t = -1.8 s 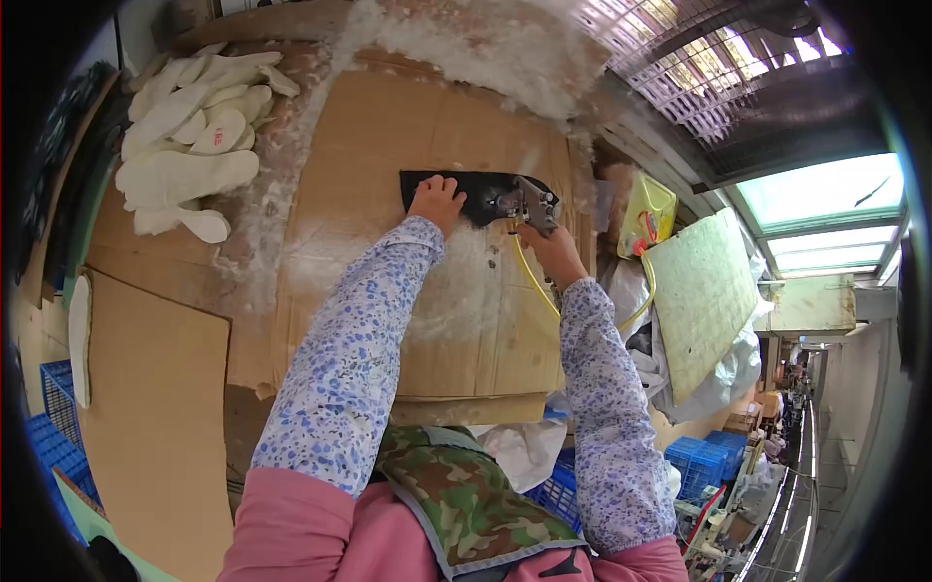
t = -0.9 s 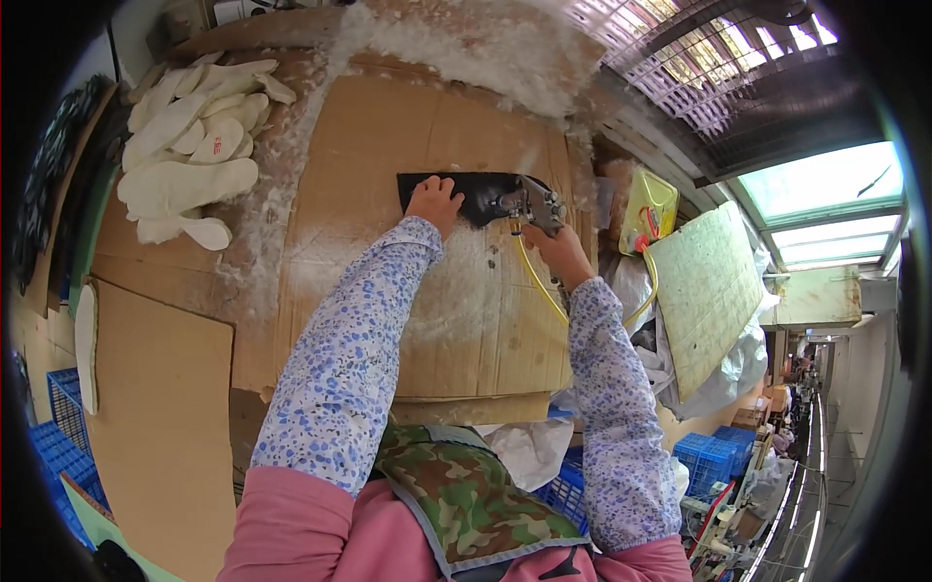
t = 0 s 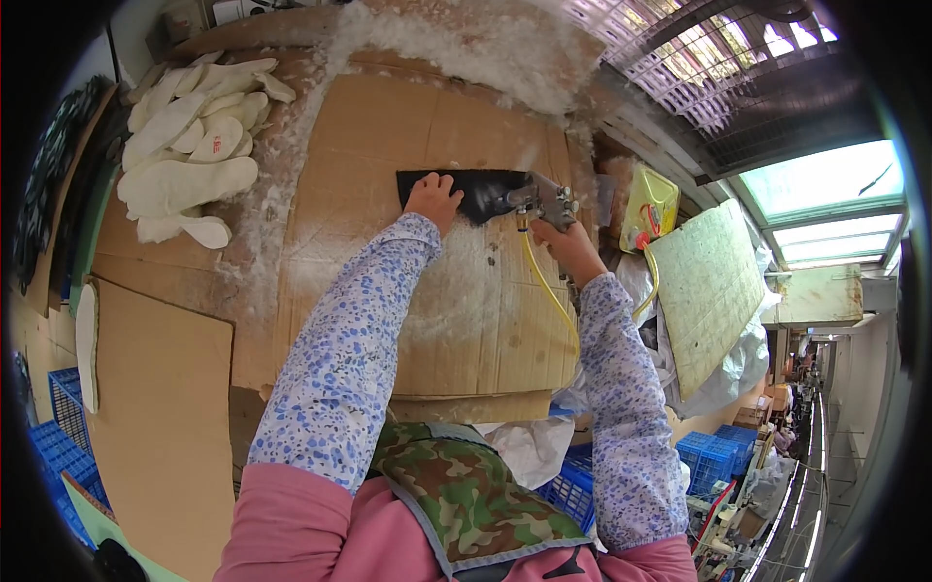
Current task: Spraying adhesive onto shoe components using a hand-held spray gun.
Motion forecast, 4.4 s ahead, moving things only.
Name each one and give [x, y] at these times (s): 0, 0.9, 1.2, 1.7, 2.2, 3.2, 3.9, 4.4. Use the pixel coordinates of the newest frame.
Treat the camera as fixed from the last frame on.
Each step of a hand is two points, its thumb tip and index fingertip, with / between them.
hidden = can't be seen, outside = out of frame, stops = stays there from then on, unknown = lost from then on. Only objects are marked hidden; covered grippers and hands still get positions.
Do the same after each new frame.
metal spray gun with yellow hose: [545, 199] [554, 202] [525, 202] [529, 203] [525, 203] [541, 198] [543, 200] [556, 215]
left hand: [441, 205]/[458, 191] [454, 207]/[471, 193] [430, 208]/[446, 194] [431, 208]/[452, 192] [428, 208]/[450, 191] [441, 207]/[458, 192] [446, 200]/[456, 191] [554, 196]/[557, 181]
right hand: [533, 224]/[536, 239] [543, 226]/[546, 239] [513, 226]/[517, 233] [517, 225]/[523, 232] [514, 225]/[519, 231] [531, 224]/[534, 236] stops

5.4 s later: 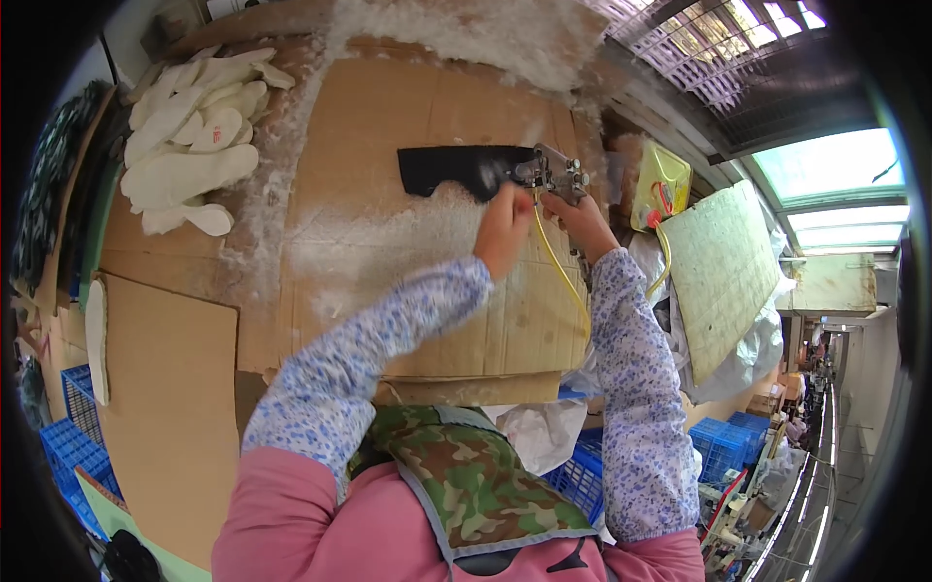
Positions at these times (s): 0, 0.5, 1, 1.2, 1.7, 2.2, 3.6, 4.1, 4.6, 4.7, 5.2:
metal spray gun with yellow hose: [556, 173] [557, 177] [559, 177] [558, 181] [561, 177] [575, 177] [552, 168] [549, 168] [545, 175] [546, 174] [568, 169]
left hand: [532, 212]/[535, 204] [571, 252]/[576, 255] [564, 251]/[575, 257] [564, 253]/[574, 259] [564, 256]/[573, 254] [517, 257]/[527, 240] [457, 176]/[461, 171] stops

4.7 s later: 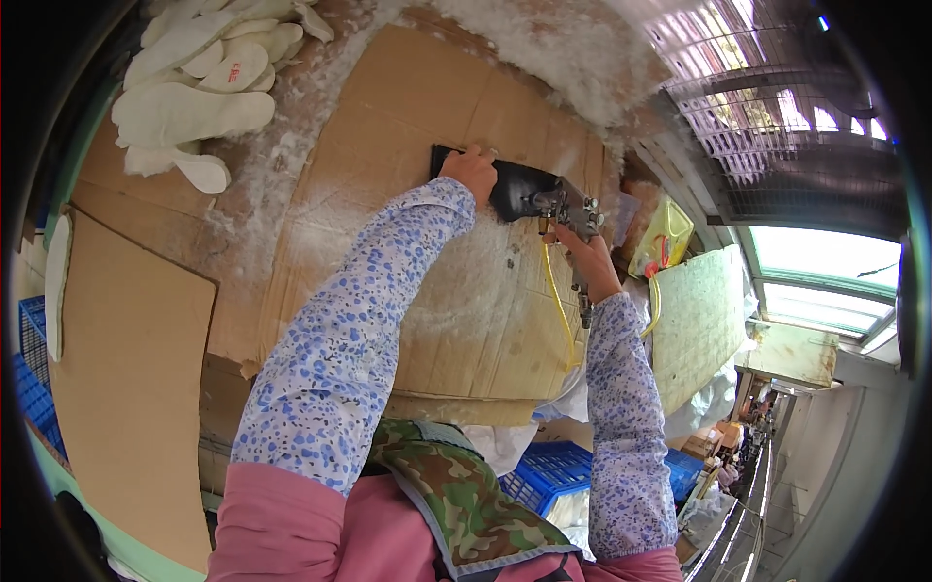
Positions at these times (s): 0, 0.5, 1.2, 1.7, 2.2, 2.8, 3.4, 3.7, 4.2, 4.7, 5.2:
metal spray gun with yellow hose: [572, 210] [596, 211] [591, 214] stops
right hand: [559, 227]/[553, 241] [580, 228]/[577, 247] [575, 233]/[574, 246] [574, 232]/[573, 246] [573, 232]/[573, 249] [572, 233]/[573, 251] stops

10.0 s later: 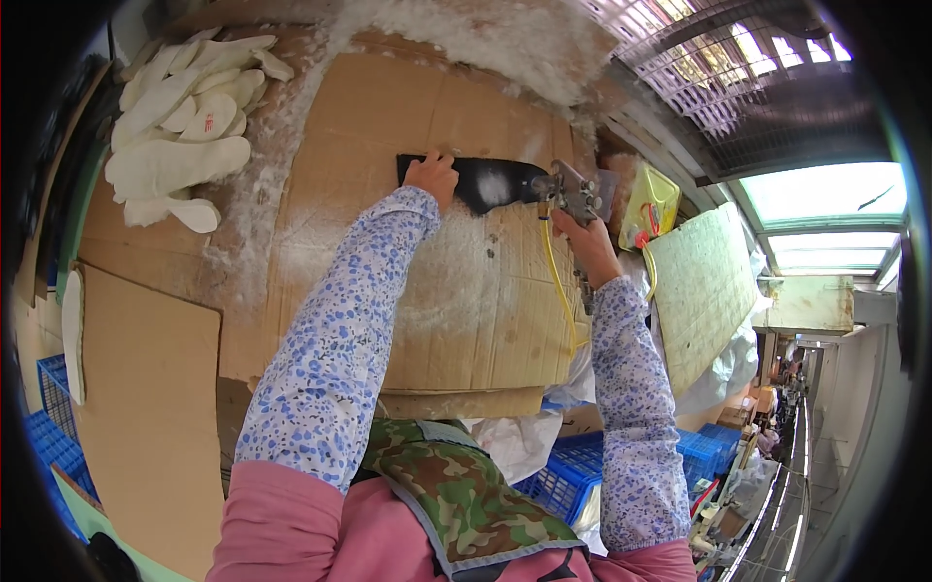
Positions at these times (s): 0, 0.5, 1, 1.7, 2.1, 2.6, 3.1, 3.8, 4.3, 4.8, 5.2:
metal spray gun with yellow hose: [569, 192] [567, 203] [560, 189] [557, 188] [558, 188] [553, 189] [539, 179] [534, 187] stops
left hand: [438, 185]/[450, 179] [431, 183]/[448, 170] [409, 234]/[432, 216] [369, 396]/[381, 377] [376, 416]/[389, 399] [389, 424]/[404, 409] [387, 397]/[409, 381] [420, 205]/[438, 188] [422, 205]/[436, 194] unknown
right hand: [555, 214]/[557, 233] [556, 223]/[548, 234] [547, 211]/[553, 230] [547, 212]/[551, 226] [546, 210]/[551, 228] [540, 211]/[548, 229] [527, 200]/[532, 209] [519, 209]/[525, 222] stops

